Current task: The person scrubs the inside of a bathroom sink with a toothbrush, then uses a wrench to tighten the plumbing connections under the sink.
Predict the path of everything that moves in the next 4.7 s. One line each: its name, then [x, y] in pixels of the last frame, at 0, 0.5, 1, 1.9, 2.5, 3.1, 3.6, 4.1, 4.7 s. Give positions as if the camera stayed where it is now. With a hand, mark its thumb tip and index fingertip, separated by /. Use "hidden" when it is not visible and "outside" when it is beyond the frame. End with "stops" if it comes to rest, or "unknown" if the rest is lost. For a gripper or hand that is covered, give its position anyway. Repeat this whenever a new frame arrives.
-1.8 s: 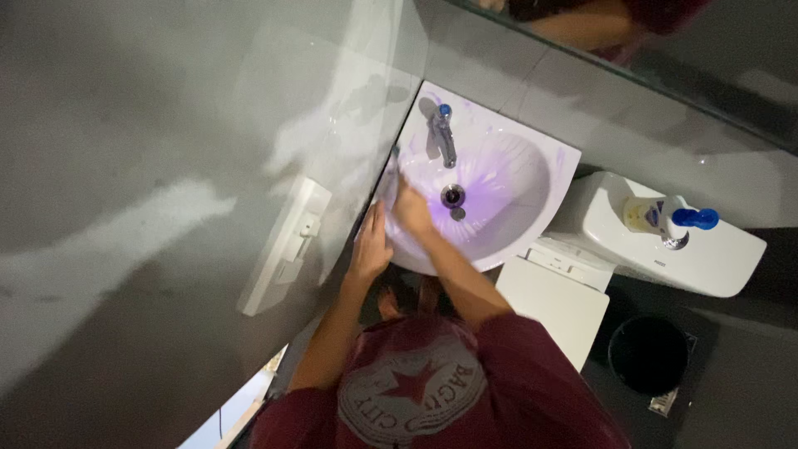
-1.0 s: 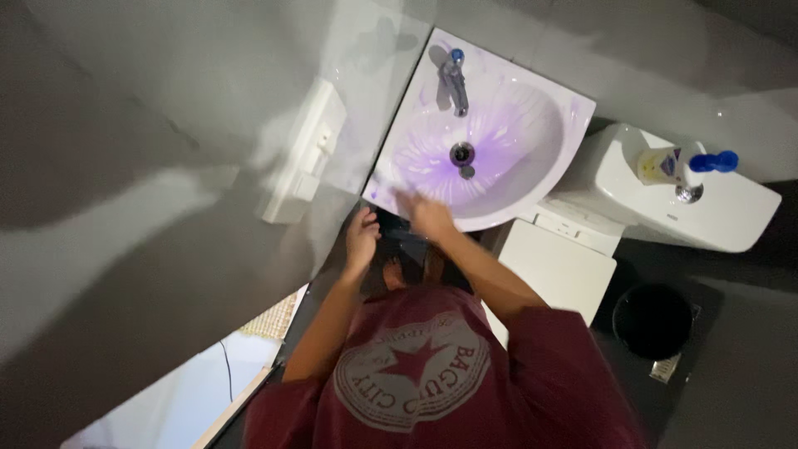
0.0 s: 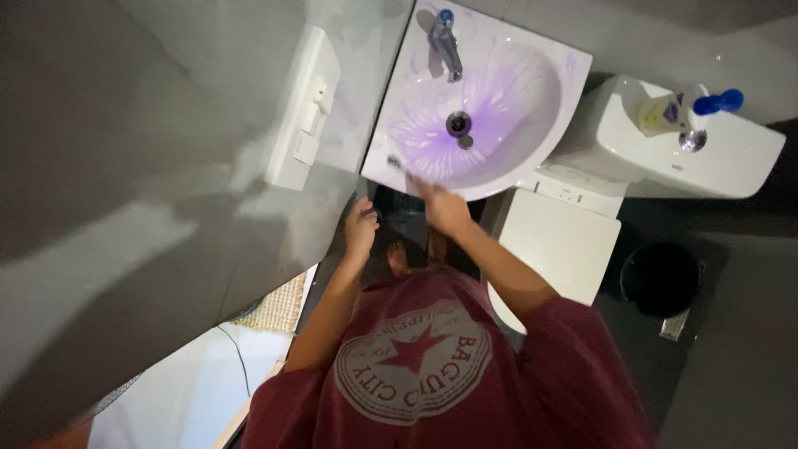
dark toothbrush: [409, 175] [463, 164] [496, 43] [546, 93] [501, 24] [535, 74] [534, 85] [540, 99] [500, 63]
left hand: [371, 215]/[366, 197] [373, 213]/[367, 196] [385, 177]/[383, 156] [404, 152]/[406, 130] [410, 153]/[413, 133] [411, 152]/[415, 134] [416, 153]/[420, 137] [418, 158]/[423, 142] [419, 160]/[425, 144]
right hand: [427, 199]/[413, 179] [468, 168]/[463, 155] [518, 46]/[515, 41] [561, 77]/[566, 77] [518, 34]/[525, 27] [542, 68]/[546, 67] [549, 91]/[552, 92] [536, 125]/[543, 123] [516, 71]/[508, 73]

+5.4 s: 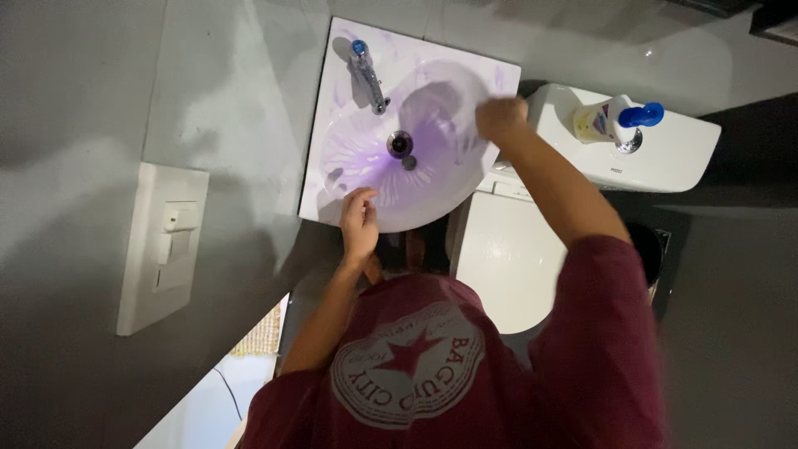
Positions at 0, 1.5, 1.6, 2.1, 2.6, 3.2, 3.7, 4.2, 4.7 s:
dark toothbrush: [480, 130] [471, 163] [470, 166] [433, 76] [439, 65] [403, 77] [411, 86] [449, 92] [440, 79]
right hand: [487, 113]/[492, 115] [461, 187]/[467, 181] [463, 185]/[468, 180] [448, 69]/[451, 66] [435, 71]/[446, 53] [413, 69]/[415, 62] [427, 66]/[434, 66] [453, 73]/[454, 77] [462, 68]/[460, 71]

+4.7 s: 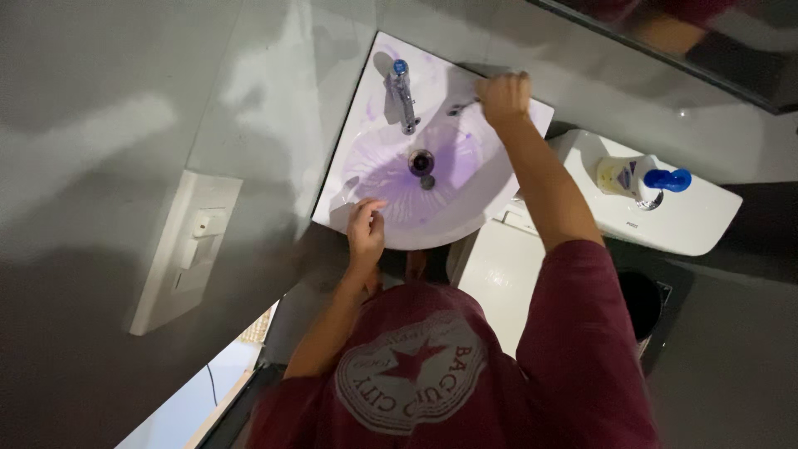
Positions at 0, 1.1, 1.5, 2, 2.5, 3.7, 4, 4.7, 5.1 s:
dark toothbrush: [470, 104] [490, 150] [484, 185] [402, 224] [445, 184] [438, 112] [436, 112] [450, 125] [444, 139]
left hand: [379, 212]/[382, 203] [380, 221]/[384, 209] [375, 222]/[380, 211] [368, 224]/[372, 213] [362, 227]/[366, 216] [375, 213]/[378, 204] [377, 209]/[378, 200] [377, 206]/[380, 194] [384, 204]/[387, 190]
right hand: [493, 96]/[491, 98] [497, 175]/[503, 173] [483, 202]/[485, 199] [430, 234]/[427, 232] [449, 185]/[448, 183] [463, 100]/[458, 99] [467, 107]/[456, 102] [462, 126]/[465, 120] [454, 135]/[452, 132]

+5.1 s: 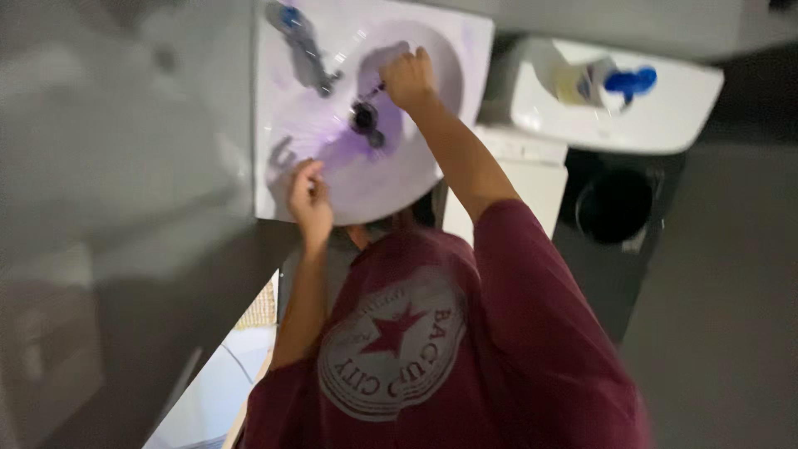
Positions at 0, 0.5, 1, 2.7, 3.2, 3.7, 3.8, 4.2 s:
dark toothbrush: [379, 87] [343, 78] [357, 82] [337, 135] [310, 108] [303, 154] [294, 121] [297, 129]
left hand: [324, 179]/[321, 165] [328, 181]/[327, 163] [315, 169]/[303, 148] [346, 157]/[346, 150] [307, 116]/[305, 118] [307, 150]/[295, 157] [294, 136]/[292, 136] [293, 139]/[292, 137]
right hand: [388, 80]/[386, 77] [372, 71]/[367, 64] [368, 77]/[371, 73] [369, 151]/[360, 143] [407, 140]/[401, 127] [491, 90]/[492, 85] [492, 96]/[495, 89] [486, 97]/[493, 89]

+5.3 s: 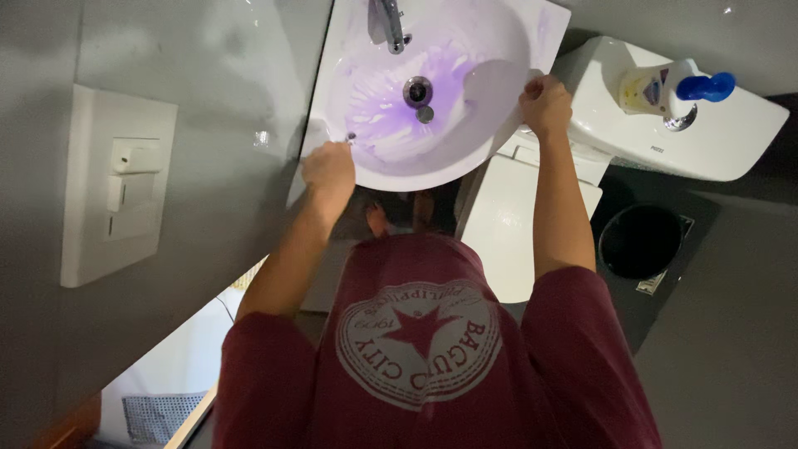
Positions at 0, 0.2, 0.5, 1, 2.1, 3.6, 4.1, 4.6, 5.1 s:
dark toothbrush: [342, 146] [390, 178] [362, 156] [335, 115] [350, 92] [347, 109] [363, 154] [414, 150] [427, 142]
left hand: [349, 164]/[350, 168] [385, 191]/[383, 191] [351, 140]/[348, 149] [333, 115]/[333, 117] [341, 85]/[342, 85] [340, 127]/[337, 126] [369, 152]/[357, 153] [399, 155]/[396, 155] [413, 152]/[411, 144]

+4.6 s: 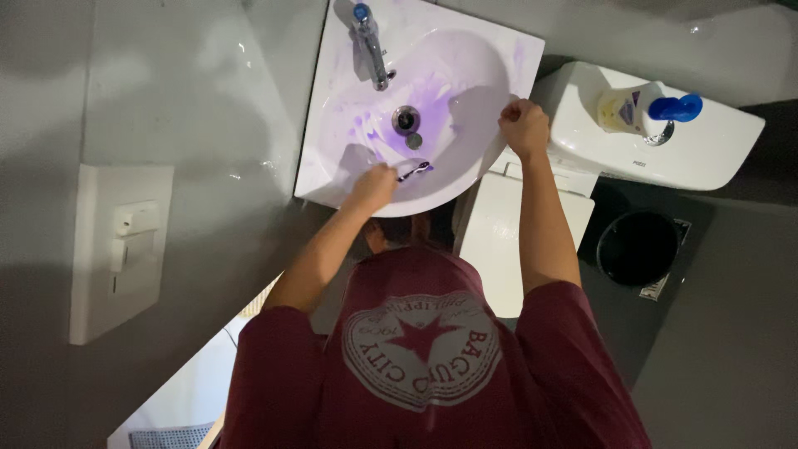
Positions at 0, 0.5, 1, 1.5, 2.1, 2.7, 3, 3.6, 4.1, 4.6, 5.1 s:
dark toothbrush: [407, 175] [417, 166] [433, 152] [447, 128] [436, 131] [454, 72] [454, 82] [437, 71] [403, 109] [387, 114] [381, 114]
left hand: [392, 180]/[389, 180] [405, 177]/[403, 169] [414, 164]/[421, 151] [430, 146]/[437, 133] [438, 135]/[436, 125] [374, 153]/[376, 148] [365, 170]/[371, 168] [365, 169]/[370, 168] [349, 173]/[353, 171] [340, 176]/[344, 173] [343, 176]/[347, 175]
right hand: [504, 119]/[506, 115] [504, 120]/[506, 115] [507, 121]/[509, 116] [509, 120]/[512, 114] [464, 133]/[473, 121] [448, 81]/[453, 69] [448, 61]/[441, 55] [444, 58]/[437, 54] [413, 102]/[409, 96] [403, 124]/[400, 122] [396, 127]/[398, 123]

